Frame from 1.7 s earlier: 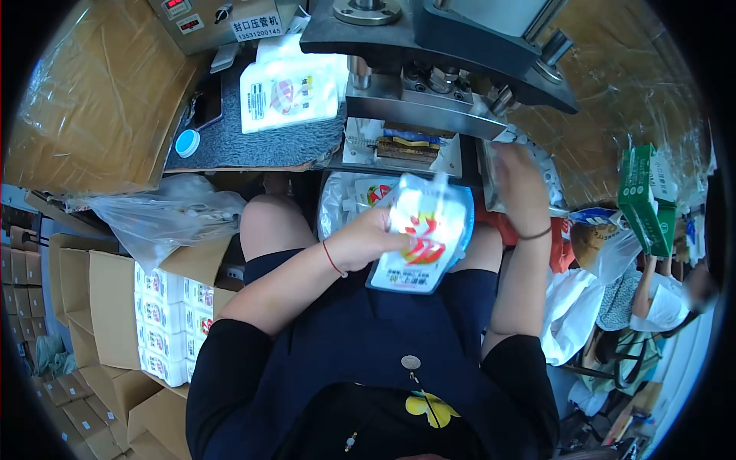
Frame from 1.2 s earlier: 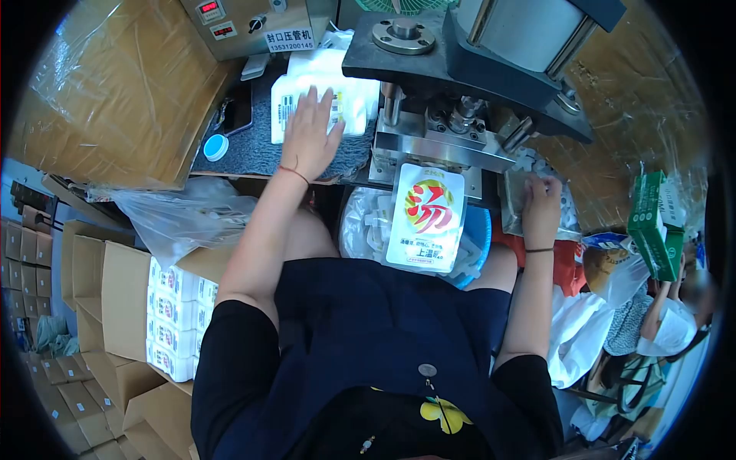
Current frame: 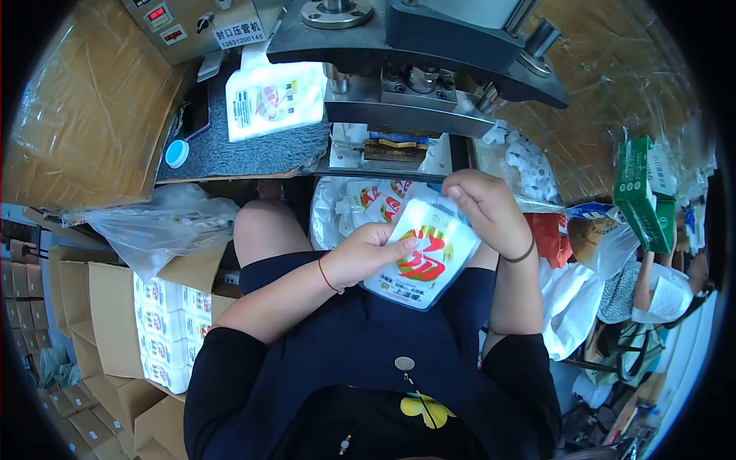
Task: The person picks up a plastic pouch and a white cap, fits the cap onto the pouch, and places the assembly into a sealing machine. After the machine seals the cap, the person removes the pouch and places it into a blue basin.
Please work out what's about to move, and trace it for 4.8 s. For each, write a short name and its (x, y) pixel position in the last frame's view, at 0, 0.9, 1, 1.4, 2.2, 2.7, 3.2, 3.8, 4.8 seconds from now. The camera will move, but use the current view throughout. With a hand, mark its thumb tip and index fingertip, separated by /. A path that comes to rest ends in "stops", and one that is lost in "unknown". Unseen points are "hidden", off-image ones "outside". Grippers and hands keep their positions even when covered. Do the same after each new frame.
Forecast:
printed plastic pouch: (421, 253) (394, 200) (394, 200) hidden hidden hidden hidden hidden hidden
printed plastic pouch: (275, 101) (277, 119) (281, 157) (387, 220) (396, 203) (393, 201) hidden hidden hidden
printed plastic pouch: hidden hidden (273, 101) (273, 101) (273, 101) (277, 157) (413, 249) (396, 203) hidden
printed plastic pouch: hidden hidden hidden hidden hidden (274, 101) (274, 101) (274, 101) (403, 232)
white spout cap: hidden (494, 156) (502, 153) (444, 183) hidden hidden hidden hidden hidden
white spout cap: hidden hidden hidden hidden hidden (513, 169) (439, 200) hidden hidden
white spout cap: hidden hidden hidden hidden hidden hidden hidden (491, 164) (436, 189)
left hand: (416, 243)/(426, 248) (312, 167)/(311, 134) (301, 175)/(302, 151) (376, 222)/(370, 223) (379, 178)/(381, 171) (284, 174)/(287, 161) (403, 235)/(409, 241) (373, 179)/(370, 166) (392, 222)/(398, 226)
right hand: (450, 188)/(449, 190) (497, 167)/(496, 152) (504, 165)/(507, 147) (440, 194)/(440, 175) (484, 199)/(491, 190) (512, 179)/(510, 170) (443, 193)/(439, 189) (494, 176)/(492, 161) (436, 184)/(440, 175)

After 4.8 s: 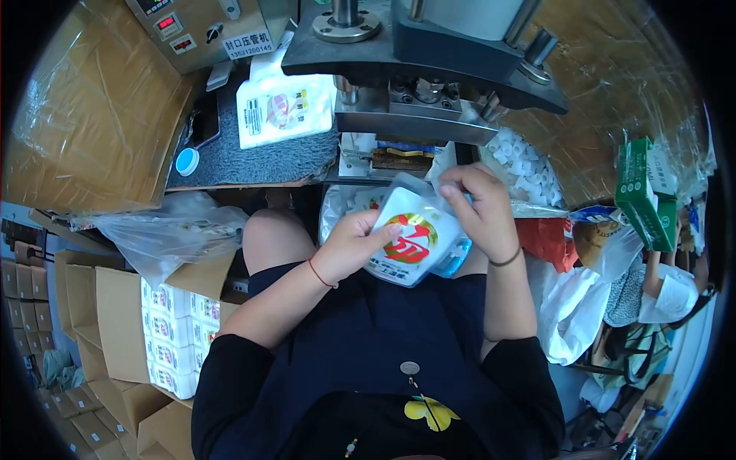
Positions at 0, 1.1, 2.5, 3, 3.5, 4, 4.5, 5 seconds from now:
printed plastic pouch: (411, 238) (404, 195) hidden hidden hidden hidden hidden hidden
printed plastic pouch: (285, 110) (297, 133) (401, 208) (401, 208) hidden hidden hidden hidden
printed plastic pouch: hidden hidden (283, 111) (320, 180) (424, 255) (401, 209) (401, 209) hidden
printed plastic pouch: hidden hidden hidden (284, 111) (284, 111) (284, 111) (307, 170) (413, 251)
white spout cap: hidden hidden hidden (475, 193) (445, 210) hidden hidden hidden
white spout cap: hidden hidden hidden hidden hidden hidden (529, 166) (433, 194)
left hand: (401, 228)/(406, 232) (323, 177)/(315, 144) (349, 153)/(339, 144) (309, 189)/(315, 173) (416, 253)/(422, 254) (375, 185)/(373, 167) (291, 187)/(297, 176) (411, 247)/(410, 247)
right hand: (443, 191)/(446, 182) (502, 174)/(507, 159) (498, 164)/(501, 153) (482, 192)/(479, 183) (452, 204)/(445, 200) (502, 170)/(503, 158) (524, 173)/(531, 158) (426, 206)/(438, 191)

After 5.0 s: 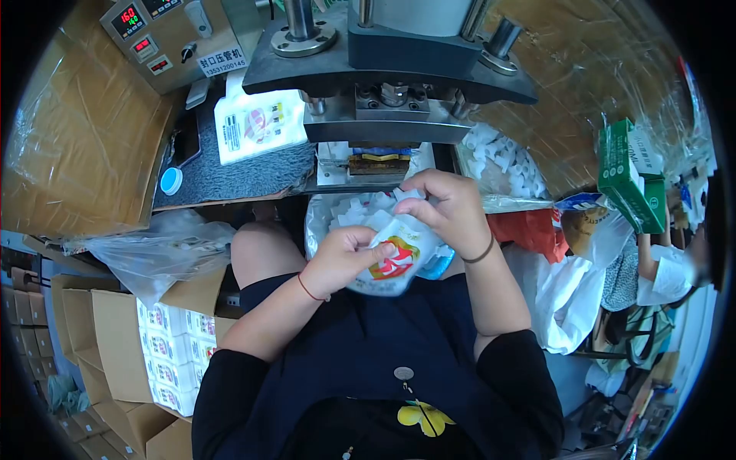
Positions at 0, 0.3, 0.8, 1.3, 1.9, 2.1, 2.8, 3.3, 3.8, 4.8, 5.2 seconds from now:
printed plastic pouch: (393, 254) (406, 272) (376, 211) (376, 211) hidden hidden hidden hidden hidden hidden hidden
printed plastic pouch: (260, 125) (260, 125) (260, 125) (282, 190) (405, 258) (387, 226) (381, 213) hidden hidden hidden hidden
printed plastic pouch: hidden hidden hidden (258, 126) (258, 126) (258, 126) (266, 185) (388, 244) (379, 214) hidden hidden
printed plastic pouch: hidden hidden hidden hidden hidden hidden (257, 124) (257, 124) (257, 124) (390, 238) (390, 226)
white spout cap: (407, 197) (429, 212) hidden hidden hidden hidden hidden hidden hidden hidden hidden
white spout cap: hidden hidden (451, 208) (449, 201) (420, 203) (392, 162) hidden hidden hidden hidden hidden
white spout cap: hidden hidden hidden hidden hidden hidden (500, 176) (411, 194) hidden hidden hidden
white spout cap: hidden hidden hidden hidden hidden hidden hidden hidden hidden (406, 185) (394, 161)
left hand: (391, 250)/(391, 251) (402, 266)/(411, 264) (337, 173)/(333, 159) (272, 194)/(280, 178) (395, 254)/(405, 257) (381, 231)/(390, 219) (278, 204)/(278, 182) (383, 239)/(392, 245) (376, 203)/(382, 194) (378, 240)/(375, 246) (383, 235)/(393, 222)
right hand: (401, 209)/(412, 193) (432, 202)/(431, 201) (453, 211)/(450, 198) (444, 206)/(449, 197) (425, 204)/(421, 194) (480, 173)/(480, 160) (493, 178)/(494, 168) (410, 188)/(410, 182) (480, 169)/(482, 151) (410, 186)/(407, 180) (486, 160)/(486, 146)

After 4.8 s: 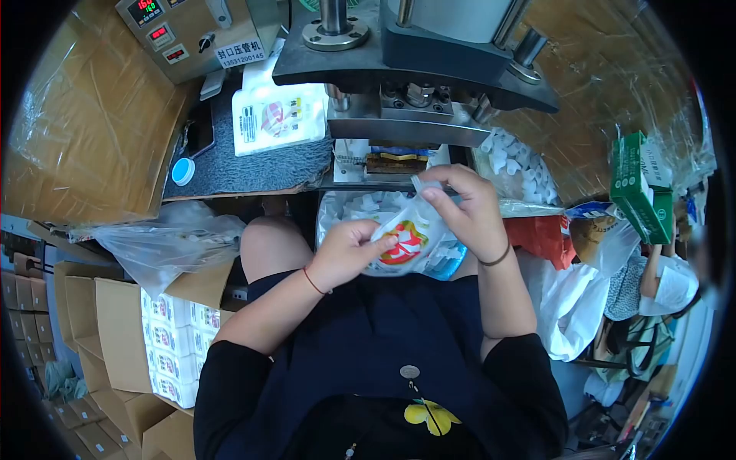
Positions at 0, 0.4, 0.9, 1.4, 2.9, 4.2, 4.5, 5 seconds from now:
printed plastic pouch: (405, 238) (405, 226) (389, 237) (403, 228) (398, 244) stops
stack of printed pouches: hidden hidden hidden hidden hidden (276, 132) (286, 162) (276, 144)
white spout cap: (427, 185) (413, 161) (407, 185) (407, 166) hidden hidden hidden hidden
white spout cap: hidden hidden (496, 164) (499, 165) hidden (501, 270) (445, 262) (419, 258)
left hand: (394, 240)/(391, 245) (400, 234)/(409, 221) (389, 238)/(397, 224) (395, 222)/(403, 212) (194, 241)/(192, 232) (300, 137)/(291, 111) (317, 222)/(300, 167) (272, 186)/(286, 163)
right hand: (432, 187)/(428, 181) (502, 165)/(503, 151) (492, 168)/(499, 158) (494, 167)/(502, 160) (422, 246)/(412, 225) (499, 276)/(495, 266) (444, 265)/(442, 256) (411, 263)/(409, 257)

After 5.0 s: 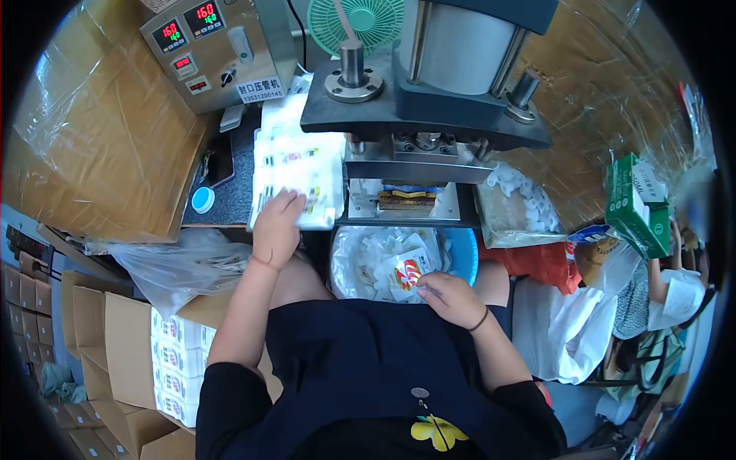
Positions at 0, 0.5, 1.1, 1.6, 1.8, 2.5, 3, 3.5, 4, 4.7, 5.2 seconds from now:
printed plastic pouch: hidden (305, 195) (423, 293) (411, 250) (409, 245) (409, 245) hidden hidden hidden hidden hidden
printed plastic pouch: hidden hidden (299, 185) (299, 185) (299, 185) (393, 251) (427, 298) (429, 290) (405, 244) hidden hidden
printed plastic pouch: hidden hidden hidden hidden hidden (301, 186) (301, 186) (301, 186) (301, 186) (411, 274) (411, 255)
white spout cap: (428, 289) (647, 318) (451, 248) hidden hidden hidden hidden hidden hidden hidden hidden
white spout cap: hidden hidden hidden (499, 232) (486, 238) (438, 245) (451, 240) (445, 239) hidden hidden hidden
white spout cap: hidden hidden hidden hidden hidden hidden hidden hidden hidden (428, 233) (419, 196)
left hand: (291, 219)/(304, 199) (313, 233)/(306, 212) (415, 285)/(420, 288) (407, 250)/(412, 241) (385, 228)/(382, 211) (369, 264)/(371, 262) (419, 287)/(424, 288) (420, 291)/(428, 284) (345, 194)/(312, 167) (403, 273)/(403, 276) (411, 255)/(417, 244)
right hand: (421, 293)/(419, 287) (656, 334)/(653, 315) (455, 246)/(452, 237) (490, 229)/(496, 220) (479, 248)/(480, 231) (437, 247)/(436, 239) (452, 241)/(456, 238) (483, 203)/(483, 190) (499, 192)/(504, 184) (433, 237)/(432, 229) (498, 202)/(499, 182)

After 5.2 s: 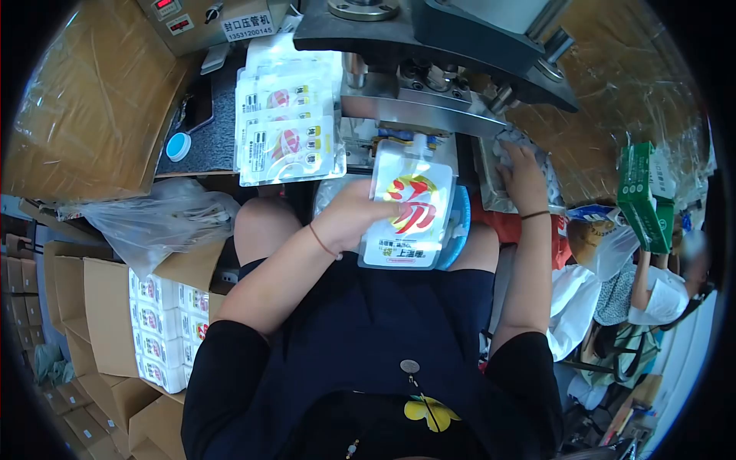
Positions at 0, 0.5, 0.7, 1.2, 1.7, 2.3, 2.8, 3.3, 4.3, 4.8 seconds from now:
printed plastic pouch: (287, 147) (287, 147) (287, 147) (405, 220) (417, 245) (390, 197) (390, 197) (390, 197) (390, 197) hidden
printed plastic pouch: hidden hidden hidden (289, 148) (289, 148) (289, 148) (289, 148) (289, 148) (287, 148) (392, 214)
white spout cap: (420, 144) (424, 165) hidden hidden hidden hidden hidden hidden hidden hidden
white spout cap: hidden (508, 164) (514, 164) (454, 207) (430, 190) (437, 160) (443, 135) hidden hidden hidden
white spout cap: hidden hidden hidden hidden hidden hidden hidden hidden (510, 161) (459, 195)
left hand: (407, 209)/(413, 198) (401, 213)/(409, 206) (398, 209)/(407, 206) (390, 227)/(382, 225) (410, 250)/(419, 241) (341, 211)/(337, 204) (199, 213)/(200, 207) (205, 217)/(206, 214) (326, 188)/(310, 141) (383, 219)/(378, 216)
right hand: (501, 163)/(504, 142) (511, 172)/(517, 156) (517, 169)/(520, 159) (464, 209)/(463, 199) (486, 190)/(484, 178) (419, 237)/(416, 226) (412, 241)/(408, 233) (423, 261)/(419, 256) (511, 164)/(512, 152) (465, 197)/(461, 187)

